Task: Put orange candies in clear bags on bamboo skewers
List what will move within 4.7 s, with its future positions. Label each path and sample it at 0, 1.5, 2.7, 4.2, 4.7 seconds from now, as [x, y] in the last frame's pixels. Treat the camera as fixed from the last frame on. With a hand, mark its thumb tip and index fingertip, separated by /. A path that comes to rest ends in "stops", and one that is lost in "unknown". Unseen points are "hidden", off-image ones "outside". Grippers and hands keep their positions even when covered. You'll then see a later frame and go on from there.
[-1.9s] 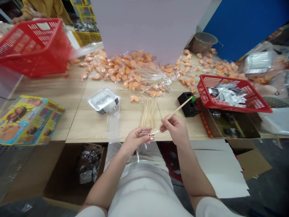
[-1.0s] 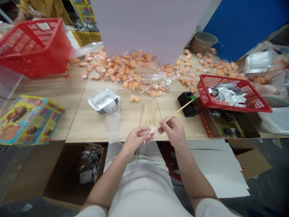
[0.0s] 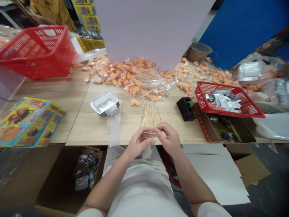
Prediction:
clear plastic bag: [146, 148] [146, 141] [150, 150] [148, 151] [146, 139]
small bunch of bamboo skewers: [149, 145] [145, 140] [150, 150] [147, 152] [148, 137]
left hand: [153, 138]/[153, 131] [145, 128]/[144, 129] [155, 138]/[155, 135] [153, 132]/[152, 134] [138, 126]/[136, 122]
right hand: [155, 129]/[155, 133] [181, 144]/[180, 146] [158, 134]/[156, 129] [164, 127]/[163, 129] [146, 127]/[146, 131]

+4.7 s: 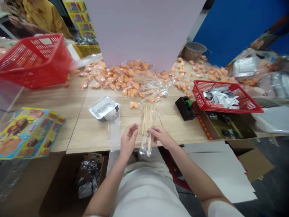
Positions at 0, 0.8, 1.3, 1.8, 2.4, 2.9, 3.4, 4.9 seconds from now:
clear plastic bag: hidden [114, 132] [122, 134] [146, 137] [141, 137] [139, 144] [138, 143] [145, 157]
small bunch of bamboo skewers: hidden hidden hidden hidden hidden [156, 123] [160, 124] [163, 120]
left hand: [139, 130]/[136, 125] [117, 136]/[120, 133] [119, 135]/[117, 130] [136, 128]/[134, 121] [132, 132]/[145, 138] [145, 133]/[142, 129] [143, 132]/[141, 129] [151, 145]/[154, 140]
right hand: [146, 130]/[147, 134] [121, 128]/[120, 126] [126, 127]/[127, 127] [152, 129]/[151, 134] [145, 140]/[144, 124] [158, 123]/[160, 122] [160, 122]/[159, 124] [157, 125]/[158, 126]

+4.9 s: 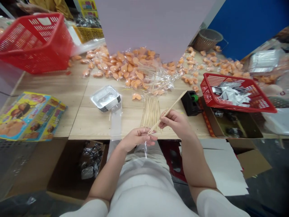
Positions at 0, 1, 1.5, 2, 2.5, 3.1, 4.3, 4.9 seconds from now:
clear plastic bag: [144, 148] [143, 140] [142, 143] [144, 144] [145, 143] [144, 138] [147, 143] [148, 142]
small bunch of bamboo skewers: [167, 113] [143, 138] [142, 142] [144, 144] [145, 143] [143, 138] [146, 143] [148, 142]
left hand: [152, 137]/[155, 133] [152, 131]/[152, 121] [148, 127]/[149, 126] [150, 130]/[155, 130] [153, 129]/[157, 129] [152, 125]/[152, 122] [153, 127]/[152, 129] [156, 128]/[153, 129]
right hand: [160, 118]/[161, 119] [151, 124]/[153, 127] [154, 127]/[154, 126] [153, 129]/[147, 128] [165, 123]/[163, 124] [173, 146]/[170, 144] [160, 128]/[152, 125] [159, 127]/[155, 120]

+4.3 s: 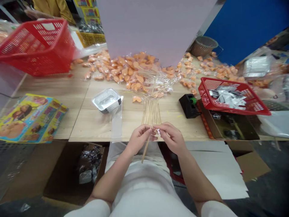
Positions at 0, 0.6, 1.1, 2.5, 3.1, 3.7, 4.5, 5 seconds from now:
clear plastic bag: [148, 144] [149, 143] [150, 146] [153, 86] hidden hidden hidden hidden
small bunch of bamboo skewers: [147, 145] [149, 143] [149, 147] [153, 86] hidden hidden hidden hidden
clear plastic bag: hidden hidden hidden hidden [125, 126] [142, 139] [137, 137] [139, 138]
left hand: [154, 129]/[153, 131] [157, 130]/[154, 131] [153, 130]/[156, 133] [119, 122]/[122, 118] [128, 131]/[129, 124] [143, 125]/[142, 121] [142, 126]/[142, 124] [145, 128]/[142, 125]
right hand: [161, 130]/[153, 127] [160, 128]/[156, 122] [164, 130]/[156, 128] [156, 84]/[154, 87] [125, 114]/[129, 118] [143, 136]/[144, 137] [163, 120]/[161, 119] [164, 120]/[164, 121]

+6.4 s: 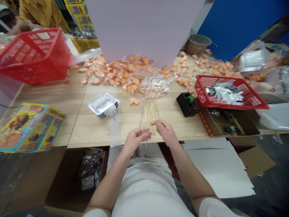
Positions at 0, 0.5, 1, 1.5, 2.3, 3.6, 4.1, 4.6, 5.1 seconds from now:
clear plastic bag: [141, 148] [140, 146] [142, 149] [143, 150] [146, 145] [146, 149] [143, 146] [146, 144] [153, 150]
small bunch of bamboo skewers: [156, 125] [200, 119] [171, 115] [162, 121] [146, 146] [146, 149] [143, 146] [146, 144] [153, 150]
left hand: [150, 133]/[149, 131] [151, 133]/[148, 130] [151, 138]/[150, 134] [152, 137]/[153, 135] [153, 133]/[153, 129] [152, 135]/[156, 136] [146, 128]/[148, 129] [150, 129]/[151, 129] [157, 138]/[157, 129]
right hand: [156, 121]/[153, 125] [180, 119]/[174, 125] [163, 116]/[160, 123] [172, 108]/[173, 99] [153, 129]/[154, 133] [157, 131]/[154, 134] [178, 131]/[177, 132] [171, 149]/[171, 149] [157, 133]/[156, 130]

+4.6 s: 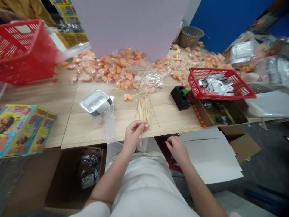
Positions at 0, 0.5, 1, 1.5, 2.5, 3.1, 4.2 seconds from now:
clear plastic bag: [141, 139] [148, 144] [147, 146] [146, 146] [146, 108] hidden hidden
small bunch of bamboo skewers: [141, 139] [148, 144] [145, 147] [145, 146] [146, 107] hidden hidden
left hand: [145, 123]/[146, 123] [152, 132]/[151, 123] [150, 130]/[151, 132] [151, 129]/[152, 131] [114, 120]/[115, 115] [101, 122]/[99, 117] [105, 125]/[107, 123]
right hand: [167, 142]/[167, 142] [152, 127]/[151, 124] [157, 130]/[150, 129] [159, 128]/[151, 127] [144, 97]/[147, 99] [131, 124]/[130, 125] [117, 114]/[114, 116]

